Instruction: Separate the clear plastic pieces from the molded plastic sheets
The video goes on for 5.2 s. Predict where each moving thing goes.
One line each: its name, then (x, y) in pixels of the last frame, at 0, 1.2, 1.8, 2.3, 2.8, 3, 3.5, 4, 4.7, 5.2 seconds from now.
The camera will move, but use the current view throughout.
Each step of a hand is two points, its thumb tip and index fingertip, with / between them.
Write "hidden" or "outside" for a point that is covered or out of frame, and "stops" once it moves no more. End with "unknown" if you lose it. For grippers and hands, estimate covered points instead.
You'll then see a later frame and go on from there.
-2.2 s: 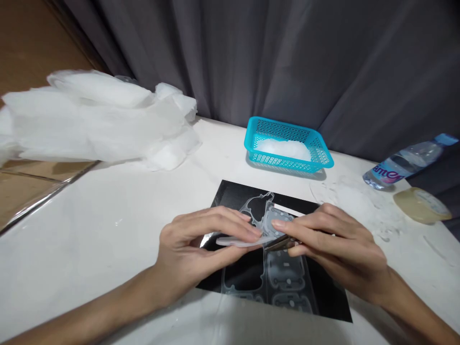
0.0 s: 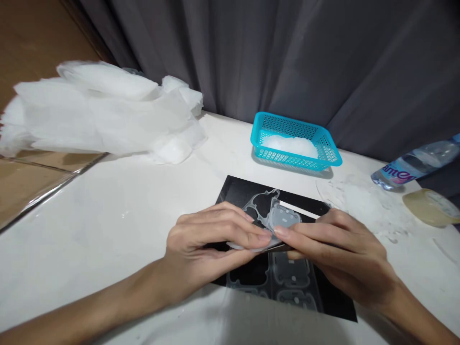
pink thread snips: (283, 246) (283, 247) (282, 247) (282, 247) (280, 247) (280, 247) (293, 241) (299, 226) (307, 207) (292, 241)
clear plastic piece: (252, 246) (255, 247) (255, 249) (256, 250) (255, 249) (255, 250) (256, 246) (253, 241) (255, 235) (257, 248)
left hand: (266, 249)/(274, 255) (267, 249)/(273, 254) (264, 251)/(273, 254) (267, 251)/(273, 254) (266, 252)/(271, 254) (266, 251)/(271, 254) (271, 250)/(274, 253) (267, 245)/(264, 249) (262, 237)/(263, 242) (266, 252)/(254, 256)
right hand: (298, 243)/(281, 231) (296, 243)/(276, 232) (294, 245)/(277, 234) (295, 245)/(275, 237) (294, 245)/(274, 236) (294, 244)/(274, 232) (307, 240)/(295, 224) (302, 233)/(295, 204) (282, 209)/(285, 196) (293, 250)/(282, 226)

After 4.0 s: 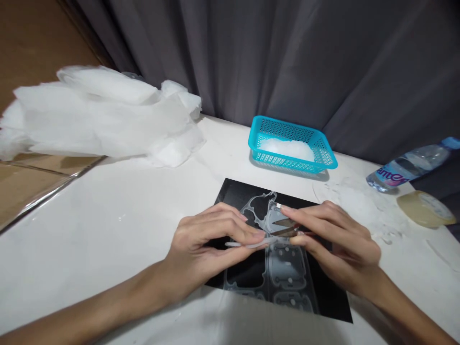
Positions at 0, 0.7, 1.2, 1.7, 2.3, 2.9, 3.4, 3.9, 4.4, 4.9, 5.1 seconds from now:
pink thread snips: (295, 228) (302, 210) (288, 243) (288, 250) (283, 253) (283, 252) (287, 254) (285, 255) stops
clear plastic piece: (250, 243) (252, 237) (254, 250) (254, 253) (254, 256) (254, 256) (255, 257) (256, 258) stops
left hand: (263, 248)/(260, 252) (259, 240)/(259, 244) (262, 254)/(250, 258) (259, 258)/(252, 262) (263, 259)/(254, 265) (262, 262)/(256, 266) (262, 263)/(256, 265) (262, 266)/(255, 268) (266, 267)/(257, 270) stops
right hand: (297, 235)/(290, 207) (278, 212)/(281, 199) (289, 252)/(278, 229) (289, 256)/(279, 235) (284, 254)/(274, 237) (285, 249)/(273, 238) (290, 247)/(278, 239) (288, 246)/(274, 236) (286, 245)/(272, 232) (284, 244)/(275, 241) (285, 247)/(275, 242)

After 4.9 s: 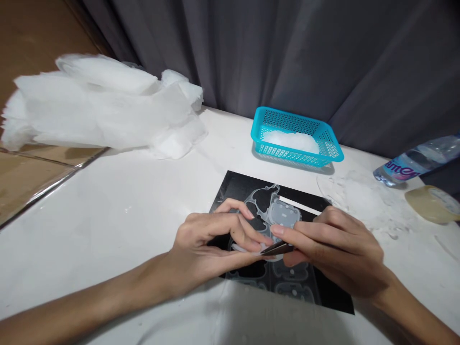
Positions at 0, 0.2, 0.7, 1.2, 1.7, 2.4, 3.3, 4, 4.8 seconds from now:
pink thread snips: (286, 246) (286, 247) (297, 233) (294, 236) (293, 229) (297, 214) (307, 237) (308, 220) (299, 228)
clear plastic piece: (257, 251) (258, 251) (260, 250) (259, 242) (257, 239) (257, 231) (257, 234) (261, 232) (254, 237)
left hand: (265, 259)/(256, 260) (266, 259)/(258, 259) (269, 259)/(258, 261) (259, 246)/(250, 252) (267, 253)/(266, 250) (260, 240)/(260, 240) (252, 241)/(260, 240) (262, 237)/(269, 237) (262, 238)/(271, 236)
right hand: (286, 236)/(276, 232) (286, 238)/(277, 233) (299, 235)/(287, 218) (276, 243)/(272, 230) (282, 228)/(278, 230) (297, 216)/(273, 215) (277, 236)/(270, 232) (293, 229)/(276, 214) (292, 232)/(276, 222)

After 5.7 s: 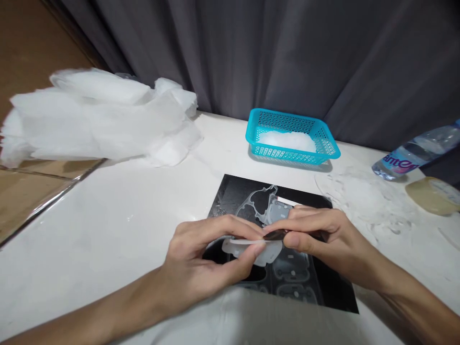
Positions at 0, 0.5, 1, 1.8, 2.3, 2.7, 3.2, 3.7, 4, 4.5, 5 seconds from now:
pink thread snips: (290, 234) (289, 233) (290, 233) (288, 233) (288, 230) (299, 212) (301, 190) (307, 188) (308, 189) (314, 187) (314, 187)
clear plastic piece: (252, 247) (252, 247) (252, 246) (252, 244) (252, 241) (253, 240) (250, 242) (249, 241) (249, 241) (251, 244) (382, 146)
left hand: (260, 247)/(265, 246) (262, 245)/(266, 246) (262, 245)/(266, 246) (262, 243)/(266, 244) (261, 243)/(264, 243) (258, 242)/(265, 240) (255, 241)/(259, 237) (253, 238)/(257, 235) (252, 239)/(257, 236) (254, 241)/(259, 239) (258, 248)/(260, 210)
right hand: (281, 240)/(265, 234) (281, 239)/(263, 227) (281, 239)/(264, 230) (280, 240)/(263, 230) (276, 233)/(262, 229) (289, 214)/(273, 212) (294, 192)/(288, 189) (302, 188)/(302, 185) (301, 191)/(296, 186) (277, 244)/(264, 239) (393, 148)/(390, 152)

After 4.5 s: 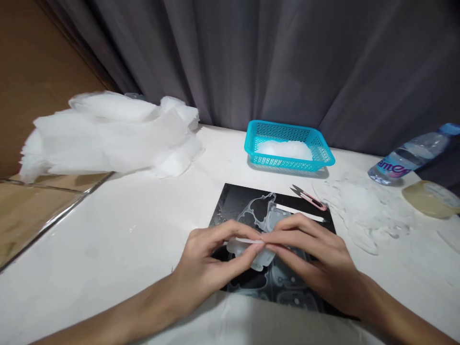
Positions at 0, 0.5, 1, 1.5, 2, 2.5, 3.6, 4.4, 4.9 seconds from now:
clear plastic piece: (251, 250) (370, 154) (354, 181) (349, 187) (359, 193) (368, 198) stops
white craft knife: (300, 213) (300, 213) (300, 213) (300, 213) (300, 213) (295, 207) (322, 212) (313, 230) (316, 235)
molded clear plastic sheet: (268, 267) (268, 267) (268, 267) (266, 248) (261, 244) (263, 244) (267, 252) stops
left hand: (254, 247)/(259, 245) (259, 255)/(260, 217) (249, 232)/(250, 194) (244, 222)/(245, 187) (244, 218)/(244, 185) (264, 254)/(278, 235) (274, 247)/(279, 210) (278, 256)/(283, 218) (278, 256)/(283, 218)
right hand: (275, 249)/(262, 244) (382, 155)/(380, 159) (364, 168)/(363, 171) (360, 174)/(358, 179) unknown

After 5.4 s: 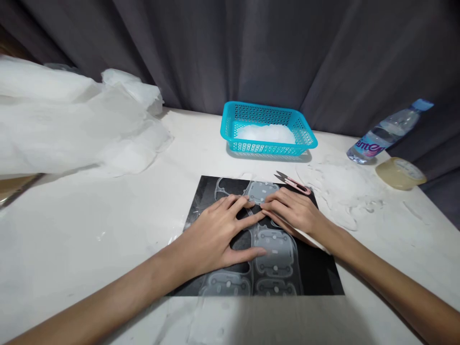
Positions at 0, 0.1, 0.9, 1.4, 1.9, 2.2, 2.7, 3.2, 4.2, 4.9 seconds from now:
white craft knife: (299, 231) (293, 225) (294, 247) (296, 249) (330, 188) (378, 151) (380, 194) (301, 234) (309, 205) (302, 202)
clear plastic piece: (262, 193) (261, 193) (254, 192) (253, 193) (283, 175) (319, 138) (246, 202) (237, 212) (172, 175) (229, 221)
left hand: (264, 252)/(267, 213) (263, 252)/(267, 214) (266, 204)/(268, 209) (261, 203)/(260, 209) (255, 216)/(253, 218) (253, 216)/(248, 217) (265, 207)/(260, 211) (256, 207)/(225, 207) (206, 171)/(182, 186) (245, 206)/(224, 204)
right hand: (268, 212)/(264, 212) (266, 211)/(261, 206) (268, 211)/(263, 195) (266, 215)/(259, 201) (300, 167)/(293, 167) (339, 132)/(328, 135) (305, 175)/(275, 174) (261, 219)/(257, 222) (280, 187)/(283, 197) (289, 181)/(286, 175)

